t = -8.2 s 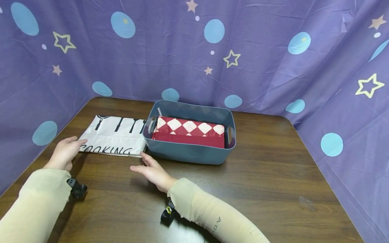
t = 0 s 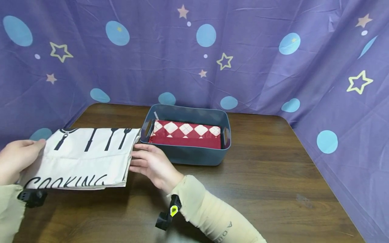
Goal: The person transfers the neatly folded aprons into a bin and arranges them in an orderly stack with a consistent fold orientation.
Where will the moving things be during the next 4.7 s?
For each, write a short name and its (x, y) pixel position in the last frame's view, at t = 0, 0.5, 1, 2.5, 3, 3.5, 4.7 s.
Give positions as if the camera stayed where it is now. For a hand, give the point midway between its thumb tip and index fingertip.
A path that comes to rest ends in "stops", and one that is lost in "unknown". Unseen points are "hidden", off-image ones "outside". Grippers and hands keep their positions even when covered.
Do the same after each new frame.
white folded apron with black cooking print: (85, 157) (93, 153) (103, 149) (130, 138) (140, 135) (148, 132) (170, 125)
right hand: (128, 149) (137, 143) (146, 141) (174, 130) (180, 126) (188, 123) (207, 120)

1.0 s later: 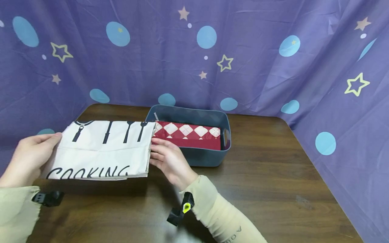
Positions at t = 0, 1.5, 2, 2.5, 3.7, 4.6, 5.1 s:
white folded apron with black cooking print: (103, 150) (131, 139) (140, 136) (149, 132) (171, 126) (181, 120) (184, 122)
left hand: (55, 136) (88, 126) (98, 125) (106, 121) (133, 112) (139, 99) (138, 98)
right hand: (146, 142) (174, 131) (181, 127) (188, 124) (208, 121) (216, 113) (221, 112)

